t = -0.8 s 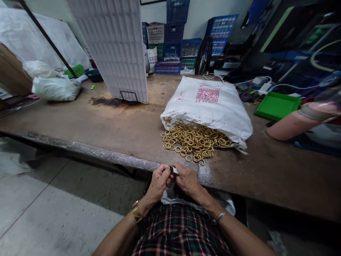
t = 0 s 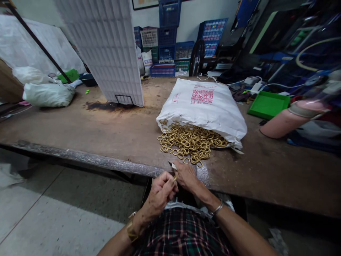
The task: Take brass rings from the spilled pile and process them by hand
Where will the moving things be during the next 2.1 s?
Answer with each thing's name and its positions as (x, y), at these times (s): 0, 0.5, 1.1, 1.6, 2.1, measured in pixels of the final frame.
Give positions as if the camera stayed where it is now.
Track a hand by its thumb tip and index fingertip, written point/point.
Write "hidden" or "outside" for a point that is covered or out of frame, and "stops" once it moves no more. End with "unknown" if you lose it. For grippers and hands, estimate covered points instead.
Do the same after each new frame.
small trimming knife with white wrap: (173, 166) (172, 151) (173, 150) (178, 149) (188, 157)
handful of brass rings: (174, 180) (159, 183) (162, 180) (167, 179) hidden
left hand: (172, 176)/(173, 185) (163, 170)/(166, 168) (164, 165)/(164, 171) (172, 165)/(170, 168) (181, 157)/(180, 161)
right hand: (176, 170)/(172, 167) (175, 151)/(174, 150) (176, 151)/(175, 148) (182, 151)/(176, 147) (184, 156)/(178, 155)

